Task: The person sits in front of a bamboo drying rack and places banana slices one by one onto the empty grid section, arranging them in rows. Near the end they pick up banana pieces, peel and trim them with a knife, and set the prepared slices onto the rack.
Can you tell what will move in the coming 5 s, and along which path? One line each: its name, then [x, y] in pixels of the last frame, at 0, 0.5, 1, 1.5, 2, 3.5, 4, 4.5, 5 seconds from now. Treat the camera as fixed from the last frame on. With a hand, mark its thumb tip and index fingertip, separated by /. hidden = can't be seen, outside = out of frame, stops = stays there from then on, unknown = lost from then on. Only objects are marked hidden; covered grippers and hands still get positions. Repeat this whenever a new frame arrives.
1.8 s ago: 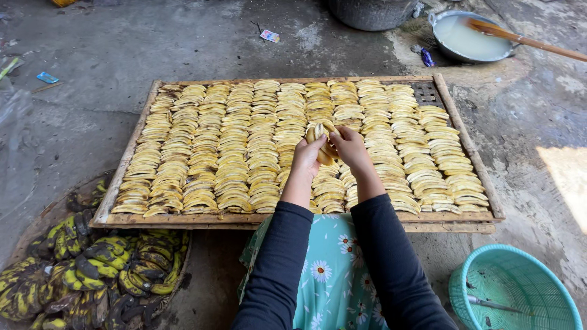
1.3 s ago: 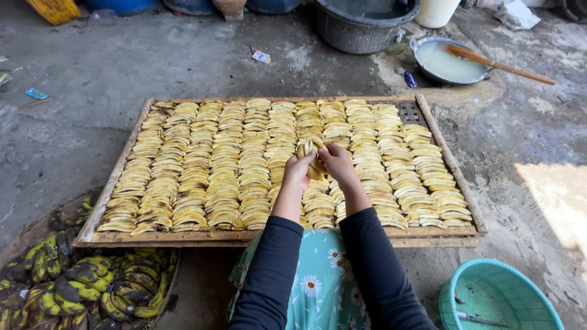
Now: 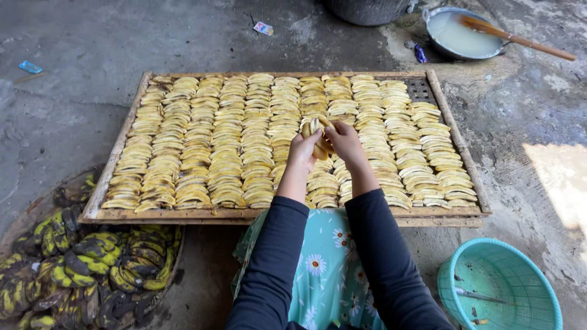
bunch of banana slices: [318, 137] [316, 140] [320, 135] [321, 116] [338, 103] [348, 117] [358, 117] [358, 105] [354, 115]
banana slice: hidden [328, 121] [339, 115] [392, 93] [387, 67] [421, 98] [421, 87] [421, 87] hidden
left hand: [323, 123]/[323, 118] [323, 122]/[316, 119] [329, 115]/[326, 113] [331, 101]/[331, 102] [342, 91]/[345, 93] [350, 108]/[352, 108] [355, 111]/[357, 107] [360, 110]/[361, 109] [355, 113]/[357, 109]
right hand: [318, 119]/[316, 121] [325, 118]/[322, 113] [334, 114]/[336, 113] [394, 89]/[394, 89] [396, 63]/[394, 60] [428, 97]/[426, 93] [372, 115]/[372, 106] [362, 115]/[364, 101] [403, 97]/[400, 96]

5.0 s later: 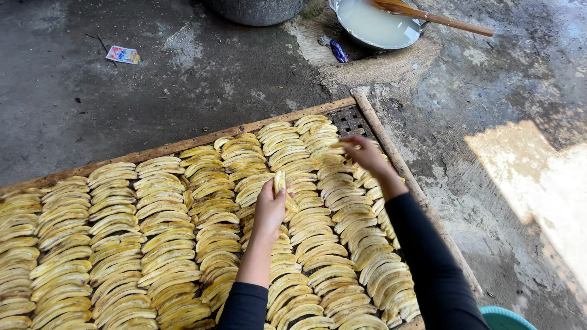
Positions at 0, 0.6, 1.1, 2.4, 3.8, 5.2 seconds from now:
left hand: [284, 189]/[285, 179] [290, 189]/[282, 173] [295, 182]/[278, 172] [283, 192]/[268, 179] outside outside
right hand: [341, 147]/[336, 142] [335, 134]/[336, 129] [349, 126]/[344, 123] [349, 153]/[351, 126] outside/[256, 291] outside/[226, 302]

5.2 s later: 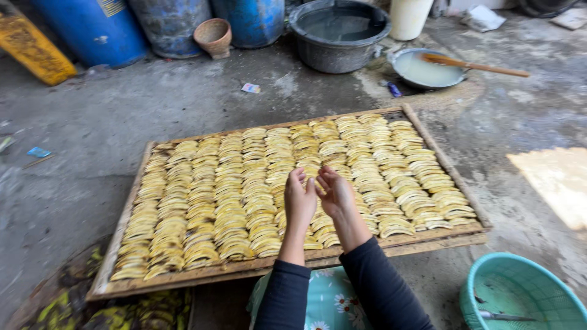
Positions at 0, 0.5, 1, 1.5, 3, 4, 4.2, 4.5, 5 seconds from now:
knife: [503, 317] [503, 317] [503, 317] [503, 317] [503, 317] [537, 284] [462, 225] [409, 177] [383, 151]
teal plastic basket: [523, 297] [523, 297] [523, 297] [523, 297] [524, 324] [532, 297] stops
left hand: [310, 179]/[301, 169] [315, 179]/[308, 171] [318, 179]/[312, 172] [318, 179]/[313, 172] [328, 205]/[322, 190] [340, 185]/[334, 174] [348, 185]/[348, 175] [356, 172]/[360, 168] [355, 135]/[357, 126]
right hand: [324, 170]/[321, 161] [318, 169]/[315, 162] [321, 170]/[317, 161] [320, 170]/[316, 162] outside [508, 289]/[539, 292] [452, 255]/[478, 245] [401, 212]/[407, 207] [389, 180]/[387, 167]

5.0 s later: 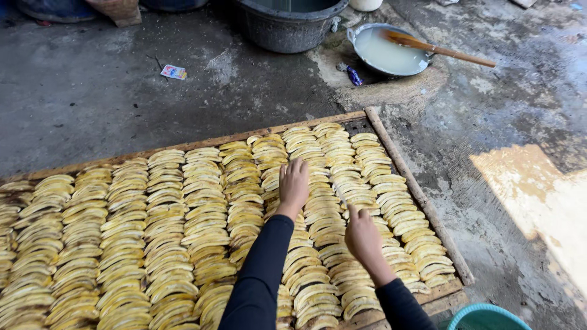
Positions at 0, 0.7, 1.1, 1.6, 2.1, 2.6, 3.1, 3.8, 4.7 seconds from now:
knife: [347, 207] [314, 241] stops
left hand: [308, 169]/[311, 155] [345, 155]/[340, 132] [371, 160]/[363, 135] [370, 165]/[361, 142] [372, 184]/[371, 166] [377, 202]/[373, 181] [326, 215]/[305, 193] [302, 210]/[289, 193] [269, 225]/[274, 212]
right hand: [352, 224]/[350, 206] [359, 138]/[353, 124] [367, 142]/[351, 128] [372, 158]/[369, 139] [395, 180]/[393, 174] [396, 183]/[389, 177] [323, 180]/[318, 175] [302, 194]/[297, 187] [292, 213]/[287, 208]

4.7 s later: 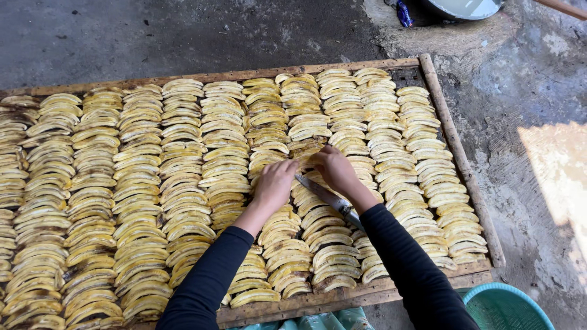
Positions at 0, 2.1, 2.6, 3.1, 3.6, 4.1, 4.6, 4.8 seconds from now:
knife: [330, 199] hidden hidden hidden outside outside outside outside
left hand: [291, 175]/[298, 162] outside outside outside outside outside outside outside

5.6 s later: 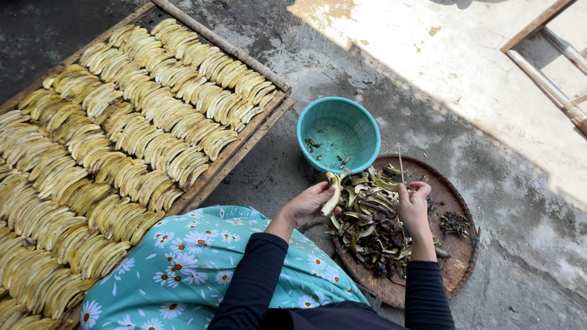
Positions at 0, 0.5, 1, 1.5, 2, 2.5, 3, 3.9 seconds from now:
knife: [402, 174] [344, 168] [400, 179] [315, 172] [364, 151] [307, 161] [364, 135] [236, 198]
small banana: [333, 193] [333, 183] [297, 168] [310, 178] [314, 181] [306, 172] [304, 174] [222, 175]
left hand: [334, 184]/[343, 187] [336, 187]/[335, 176] [293, 160]/[297, 151] [298, 158]/[305, 157] [316, 161]/[321, 155] [303, 158]/[312, 155] [300, 156]/[300, 144] [184, 165]/[195, 155]
right hand: [402, 185]/[411, 183] [335, 187]/[343, 176] [381, 191]/[384, 190] [318, 188]/[322, 178] [380, 152]/[380, 153] [319, 181]/[319, 168] [357, 162]/[355, 164] [260, 211]/[245, 182]

